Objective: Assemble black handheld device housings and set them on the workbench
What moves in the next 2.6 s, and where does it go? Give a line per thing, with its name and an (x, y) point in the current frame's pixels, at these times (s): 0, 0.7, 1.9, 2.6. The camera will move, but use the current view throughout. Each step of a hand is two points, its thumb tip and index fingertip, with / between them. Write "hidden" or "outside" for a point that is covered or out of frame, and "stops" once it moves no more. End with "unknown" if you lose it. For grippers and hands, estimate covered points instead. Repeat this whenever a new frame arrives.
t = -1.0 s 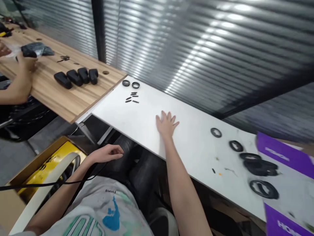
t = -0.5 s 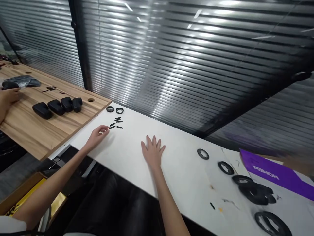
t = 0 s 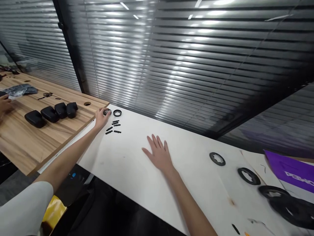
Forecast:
black ring cap: (117, 113) (115, 113) (158, 137) (156, 131)
left hand: (109, 111)/(109, 109) (114, 116)/(114, 117) (143, 139)/(146, 136) (236, 183)/(250, 184)
right hand: (143, 147)/(146, 138) (161, 136)/(160, 132) (164, 130)/(150, 129) (162, 125)/(151, 130)

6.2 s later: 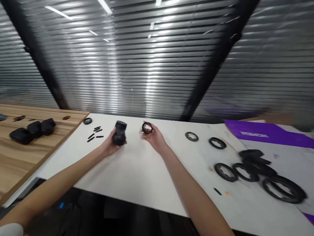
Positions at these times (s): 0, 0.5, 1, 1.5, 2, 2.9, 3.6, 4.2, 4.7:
black ring cap: (147, 128) (144, 133) (145, 134) (151, 139) (153, 143) (153, 145) (153, 144) (151, 146) (151, 146)
black handheld device housing: (120, 133) (138, 142) (139, 141) (142, 146) (144, 150) (143, 151) (143, 151) (142, 153) (140, 152)
left hand: (114, 123)/(124, 130) (130, 128)/(143, 144) (130, 127)/(145, 142) (143, 132)/(149, 143) (149, 144)/(148, 139) (147, 144)/(148, 139) (148, 142)/(148, 139) (145, 144)/(149, 140) (144, 141)/(147, 140)
right hand: (152, 124)/(145, 122) (144, 130)/(140, 128) (146, 132)/(141, 128) (150, 127)/(149, 135) (145, 130)/(150, 135) (143, 132)/(138, 136) (144, 134)/(139, 135) (146, 136)/(140, 138) (148, 138)/(150, 136)

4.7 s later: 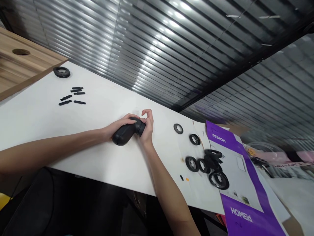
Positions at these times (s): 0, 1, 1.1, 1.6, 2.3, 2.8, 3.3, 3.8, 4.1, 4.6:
black ring cap: (141, 128) (141, 110) (138, 110) (137, 110) (134, 106) (121, 95) (123, 97) (127, 101) (133, 106) (138, 113)
black handheld device housing: (128, 131) (128, 116) (125, 114) (122, 115) (121, 112) (113, 107) (114, 108) (117, 111) (120, 113) (124, 118)
left hand: (136, 121)/(139, 120) (135, 117)/(133, 106) (133, 111)/(131, 106) (129, 103)/(127, 111) (125, 98)/(129, 111) (110, 94)/(116, 103) (112, 94)/(117, 104) (117, 97)/(123, 106) (123, 99)/(129, 110) (130, 102)/(133, 117)
right hand: (141, 118)/(144, 117) (141, 109)/(138, 108) (136, 108)/(134, 108) (132, 113)/(135, 105) (130, 114)/(135, 102) (130, 114)/(132, 105) (129, 114)/(129, 109) (131, 113)/(130, 108) (136, 111)/(133, 109) (137, 115)/(137, 113)

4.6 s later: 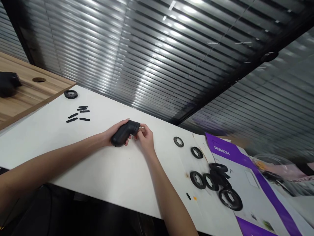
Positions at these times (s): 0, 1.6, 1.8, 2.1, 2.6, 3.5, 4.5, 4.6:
black handheld device housing: (125, 132) (127, 133) (127, 134) (128, 134) (137, 125) (134, 128) (128, 122) (127, 122)
left hand: (130, 118)/(133, 132) (131, 116)/(133, 130) (131, 118)/(133, 127) (132, 117)/(134, 131) (132, 120)/(137, 128) (136, 125)/(135, 136) (135, 129)/(131, 122) (136, 130)/(131, 122)
right hand: (136, 130)/(137, 127) (137, 127)/(135, 121) (137, 127)/(135, 123) (140, 125)/(135, 122) (151, 121)/(142, 124) (146, 121)/(138, 122) (133, 126)/(130, 122) (133, 127)/(130, 122)

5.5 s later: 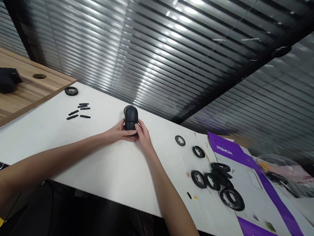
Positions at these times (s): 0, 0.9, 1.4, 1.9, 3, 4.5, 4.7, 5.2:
black ring cap: hidden hidden (128, 115) hidden (129, 122) hidden hidden (128, 128)
black handheld device housing: (131, 120) (133, 124) (135, 123) (136, 119) (133, 130) (139, 139) (138, 133) (137, 129)
dark curved housing cover: hidden hidden hidden hidden hidden (149, 141) (144, 143) (141, 144)
left hand: (138, 130)/(134, 121) (138, 131)/(133, 130) (140, 133)/(136, 126) (138, 133)/(133, 120) (129, 112)/(132, 121) (136, 153)/(140, 134) (138, 145)/(137, 126) (134, 127)/(133, 124)
right hand: (134, 124)/(132, 118) (137, 124)/(132, 130) (141, 120)/(131, 127) (139, 121)/(135, 120) (129, 133)/(131, 118) (164, 122)/(153, 132) (163, 122)/(152, 130) (156, 120)/(148, 125)

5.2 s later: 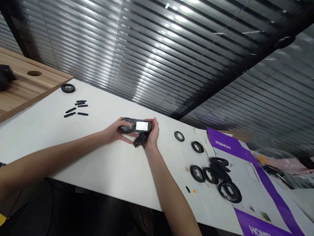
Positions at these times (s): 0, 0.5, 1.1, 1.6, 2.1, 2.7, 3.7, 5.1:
black ring cap: (127, 125) (126, 124) (123, 116) (123, 109) (122, 105) (125, 107) hidden (152, 116)
black handheld device housing: (136, 126) (135, 125) (131, 120) (129, 116) (127, 115) (129, 119) hidden (143, 120)
dark curved housing cover: (140, 140) (135, 141) (135, 141) (135, 141) (135, 141) (135, 141) (135, 141) (142, 150)
left hand: (133, 123)/(132, 121) (131, 121)/(135, 123) (129, 115)/(132, 118) (131, 117)/(127, 113) (127, 114)/(128, 116) (131, 117)/(130, 117) (135, 121)/(136, 113) (132, 143)/(137, 141)
right hand: (155, 116)/(147, 122) (151, 114)/(142, 121) (140, 117)/(138, 120) (137, 118)/(133, 122) (148, 116)/(144, 113) (146, 120)/(143, 115) unknown

